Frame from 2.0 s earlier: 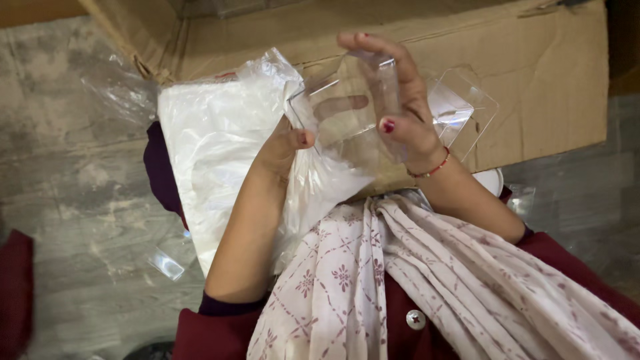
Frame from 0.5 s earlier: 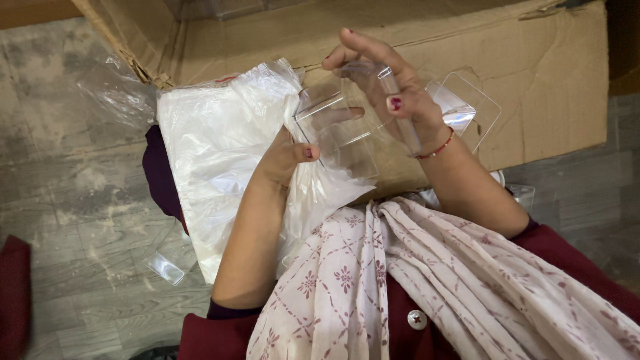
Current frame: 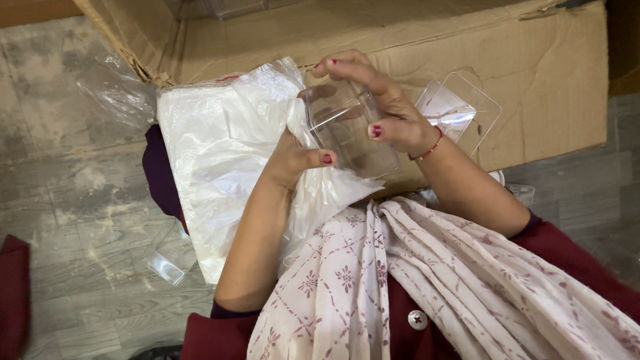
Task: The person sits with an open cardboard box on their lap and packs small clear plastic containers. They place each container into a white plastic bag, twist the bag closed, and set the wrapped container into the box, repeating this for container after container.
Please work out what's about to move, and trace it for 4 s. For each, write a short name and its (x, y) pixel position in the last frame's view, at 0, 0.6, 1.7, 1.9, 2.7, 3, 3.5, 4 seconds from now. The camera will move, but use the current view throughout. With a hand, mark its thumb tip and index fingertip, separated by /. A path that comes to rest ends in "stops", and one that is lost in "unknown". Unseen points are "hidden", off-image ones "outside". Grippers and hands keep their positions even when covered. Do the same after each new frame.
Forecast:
bunch of white plastic bags: (310, 185) (305, 210) (292, 161) (293, 166) (306, 162) (307, 161) (288, 194) (308, 158)
clear plastic container: (348, 130) (345, 146) (372, 81) stops
thin translucent plastic bag: hidden hidden hidden hidden hidden hidden (342, 143) (360, 118)
left hand: (330, 160)/(328, 90) (349, 188)/(315, 101) (287, 91)/(276, 81) (297, 125)/(278, 93) (305, 102)/(283, 81) (300, 87)/(293, 86) (268, 124)/(292, 122) (325, 64)/(319, 66)
right hand: (372, 134)/(332, 73) (372, 166)/(352, 88) (348, 111)/(352, 101) (361, 104)/(361, 97) (370, 90)/(372, 86) (364, 83)/(363, 78) (410, 85)/(406, 116) (411, 63)/(406, 51)

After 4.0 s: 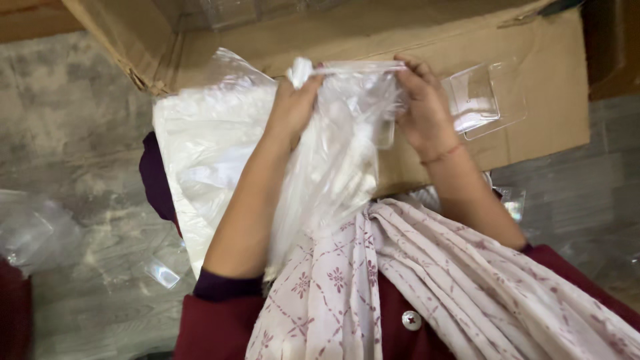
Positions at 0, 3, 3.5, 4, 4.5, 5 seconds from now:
bunch of white plastic bags: (305, 165) (284, 195) (286, 191) (283, 180) (287, 190) (329, 176)
clear plastic container: hidden hidden outside (341, 79) stops
thin translucent plastic bag: (355, 125) (93, 220) stops
left hand: (320, 74)/(314, 76) (287, 141)/(306, 143) (283, 135)/(301, 135) (271, 104)/(301, 92) (306, 142)/(292, 102) (378, 187)/(306, 125)

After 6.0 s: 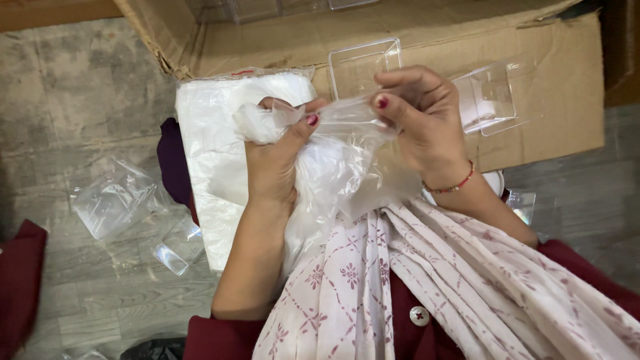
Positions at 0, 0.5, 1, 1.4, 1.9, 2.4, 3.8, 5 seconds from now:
bunch of white plastic bags: (320, 175) (326, 173) (321, 195) (309, 209) (312, 153) (304, 188) (85, 283) (310, 146)
clear plastic container: (364, 70) (364, 70) (364, 70) (364, 70) (364, 70) (373, 112) (149, 234) (158, 188)
thin translucent plastic bag: (365, 150) (367, 144) (363, 131) (380, 162) (376, 107) (379, 130) (149, 239) (158, 188)
left hand: (314, 120)/(295, 102) (323, 122)/(302, 106) (302, 120)/(332, 145) (295, 146)/(315, 148) (316, 62)/(314, 61) (317, 103)/(323, 91) (89, 193)/(72, 185) (307, 101)/(285, 44)
right hand: (384, 95)/(386, 92) (398, 91)/(398, 90) (413, 71)/(395, 87) (435, 91)/(426, 116) (397, 44)/(406, 33) (426, 94)/(400, 70) unknown

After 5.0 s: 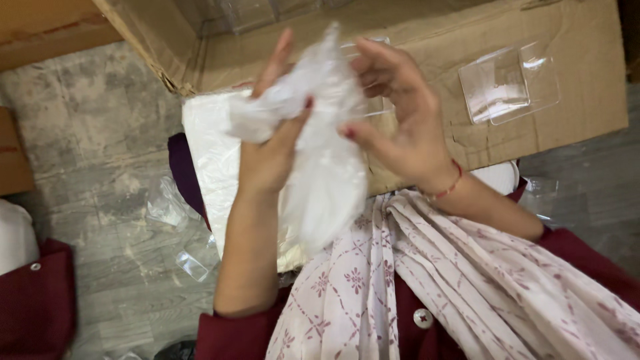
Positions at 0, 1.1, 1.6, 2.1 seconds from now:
bunch of white plastic bags: (315, 150) (338, 170) (332, 171) (306, 199)
left hand: (309, 104)/(282, 48) (320, 105)/(309, 91) (310, 99)/(319, 96) (295, 128)/(300, 133)
right hand: (356, 123)/(373, 72) (393, 76)/(391, 87) (395, 76)/(393, 96) (434, 75)/(427, 86)

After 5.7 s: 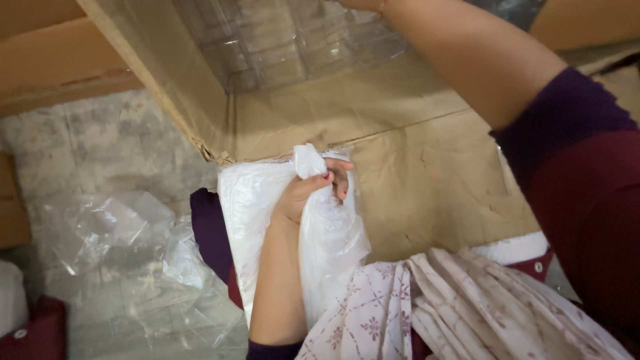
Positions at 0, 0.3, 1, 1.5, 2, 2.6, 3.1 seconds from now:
bunch of white plastic bags: (328, 235) (328, 235) (354, 244) (365, 241) (372, 257) (233, 342) (346, 225)
clear plastic container: hidden (362, 40) (394, 103) (440, 190) stops
thin translucent plastic bag: hidden hidden hidden hidden (414, 226) (312, 345) (393, 183)
left hand: (328, 179)/(347, 169) (323, 181)/(342, 150) (357, 185)/(346, 158) (367, 197)/(323, 157) (364, 194)/(377, 193) (243, 302)/(251, 285) (338, 165)/(327, 166)

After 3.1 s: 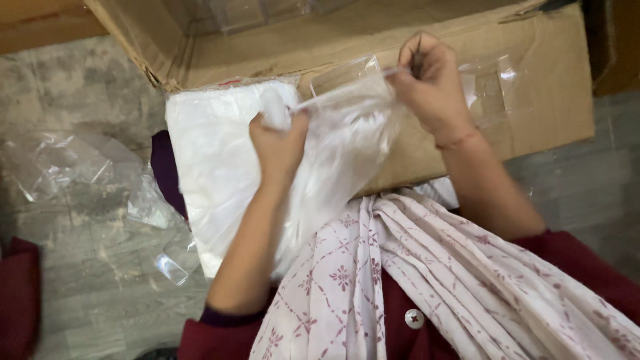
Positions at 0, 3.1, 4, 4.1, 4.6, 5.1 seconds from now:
bunch of white plastic bags: (310, 175) (291, 172) (322, 156) (326, 157) (333, 163) (324, 174)
thin translucent plastic bag: (352, 130) (96, 236) stops
left hand: (301, 115)/(292, 116) (290, 132)/(311, 97) (311, 108)/(299, 96) (309, 102)/(300, 99) (339, 115)/(315, 101) (318, 100)/(326, 117)

